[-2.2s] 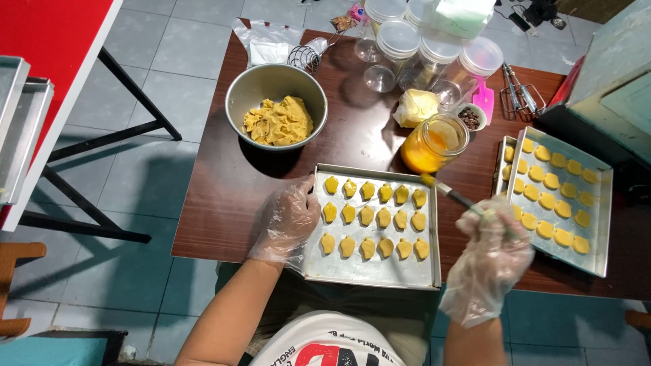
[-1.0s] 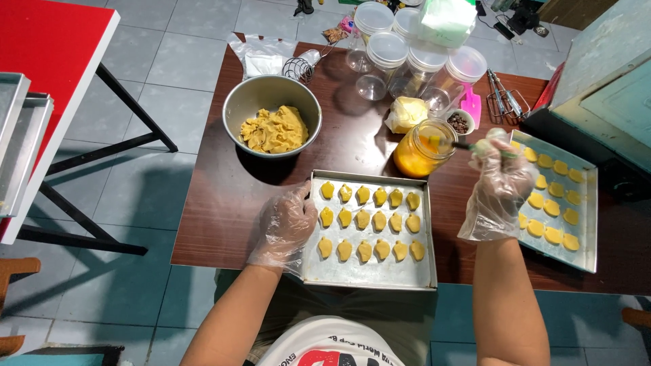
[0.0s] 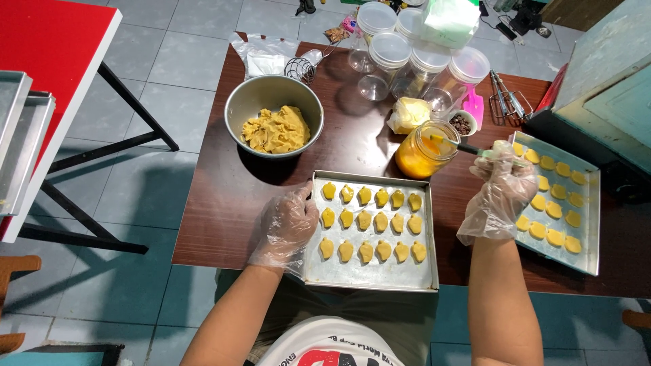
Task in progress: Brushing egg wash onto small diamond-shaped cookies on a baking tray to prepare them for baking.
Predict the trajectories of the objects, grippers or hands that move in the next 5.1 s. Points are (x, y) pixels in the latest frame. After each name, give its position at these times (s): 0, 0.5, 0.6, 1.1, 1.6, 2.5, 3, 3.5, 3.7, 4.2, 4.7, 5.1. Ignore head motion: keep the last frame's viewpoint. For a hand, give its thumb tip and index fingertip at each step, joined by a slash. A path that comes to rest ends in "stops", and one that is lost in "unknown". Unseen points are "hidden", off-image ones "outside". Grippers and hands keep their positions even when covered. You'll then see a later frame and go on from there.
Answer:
green-handled pastry brush: (474, 150) (478, 152) (479, 150) (475, 156) (483, 175) (398, 222) (420, 225) (407, 226) (420, 229) (408, 230) (401, 236) (417, 237)
right hand: (507, 148)/(501, 148) (506, 155)/(508, 157) (509, 152)/(496, 168) (496, 161)/(500, 161) (522, 187)/(509, 190) (421, 225)/(420, 223) (443, 229)/(447, 227) (426, 229)/(430, 229) (440, 232)/(445, 232) (426, 232)/(429, 233) (417, 240)/(418, 238) (438, 240)/(439, 236)

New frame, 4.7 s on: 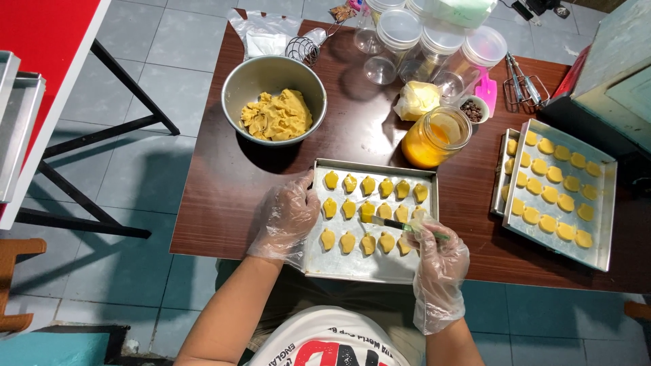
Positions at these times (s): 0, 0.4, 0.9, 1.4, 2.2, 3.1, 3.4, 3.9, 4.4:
green-handled pastry brush: (405, 227) (422, 228) (421, 218) (419, 212) (415, 220) (403, 209) (419, 210) (423, 214) (427, 215)
right hand: (422, 231)/(422, 228) (443, 232)/(444, 228) (444, 224)/(444, 220) (442, 213)/(444, 213) (438, 225)/(437, 223) (424, 213)/(427, 211) (444, 212)/(445, 213) (449, 216)/(449, 217) (454, 219)/(455, 217)

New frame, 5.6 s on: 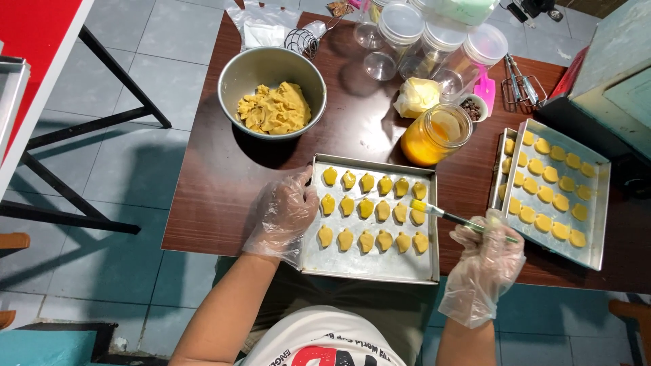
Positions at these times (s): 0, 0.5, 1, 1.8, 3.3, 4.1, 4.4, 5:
green-handled pastry brush: (463, 222) (436, 216) (425, 211) (434, 216) (426, 225) (441, 227) (428, 230) (438, 215)
right hand: (492, 221)/(498, 226) (462, 216)/(466, 217) (449, 212)/(451, 212) (462, 219)/(464, 220) (451, 227)/(449, 226) (466, 232)/(467, 230) (452, 233)/(454, 232) (462, 216)/(463, 217)

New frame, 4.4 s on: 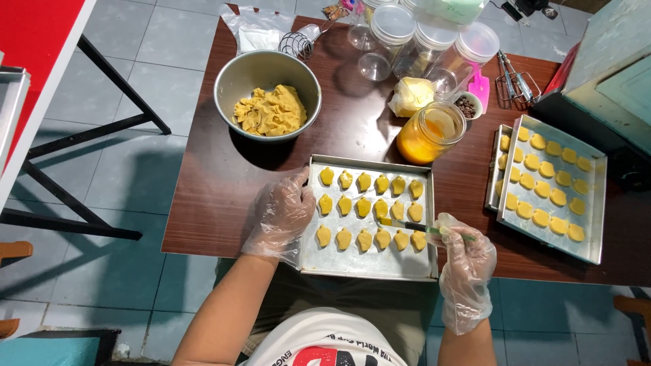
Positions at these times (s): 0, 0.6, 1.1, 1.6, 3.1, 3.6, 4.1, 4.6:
green-handled pastry brush: (425, 229) (435, 213) (435, 209) (424, 206) (441, 223) (443, 226) (433, 213) (423, 223)
right hand: (449, 231)/(451, 230) (458, 214)/(460, 214) (461, 209)/(461, 209) (448, 204)/(450, 204) (467, 225)/(466, 222) (468, 229)/(468, 225) (461, 215)/(458, 213) (449, 222)/(448, 221)

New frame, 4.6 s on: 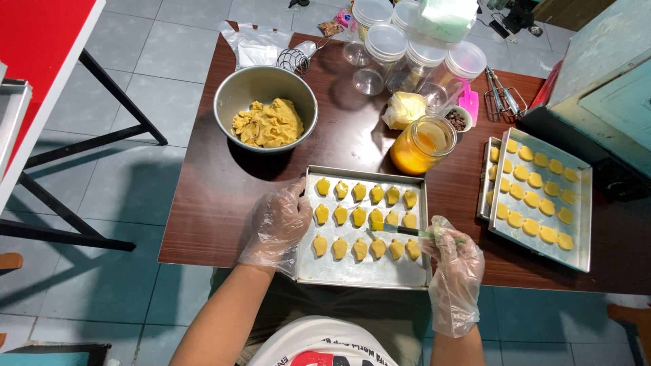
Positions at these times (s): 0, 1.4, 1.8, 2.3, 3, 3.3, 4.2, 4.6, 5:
green-handled pastry brush: (418, 233) (417, 220) (458, 229) (467, 139) (476, 149) (479, 154) (501, 207) (453, 229) (435, 226)
right hand: (443, 232)/(442, 230) (441, 220)/(438, 219) (487, 235)/(483, 231) (468, 133)/(469, 123) (495, 151)/(494, 146) (497, 160)/(497, 155) (531, 217)/(520, 216) (475, 226)/(477, 228) (454, 223)/(461, 222)

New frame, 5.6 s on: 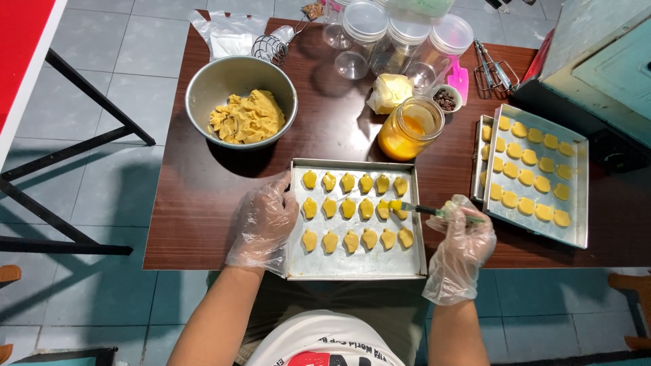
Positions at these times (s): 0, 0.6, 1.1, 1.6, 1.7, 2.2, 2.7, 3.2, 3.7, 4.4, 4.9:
right hand: (451, 206)/(454, 208) (443, 205)/(448, 207) (443, 207)/(451, 211) (459, 215)/(468, 217) (452, 215)/(458, 218) (463, 219)/(468, 223) (460, 220)/(467, 221) (451, 214)/(460, 213) (446, 210)/(457, 211) (445, 224)/(454, 227) (467, 216)/(475, 218)

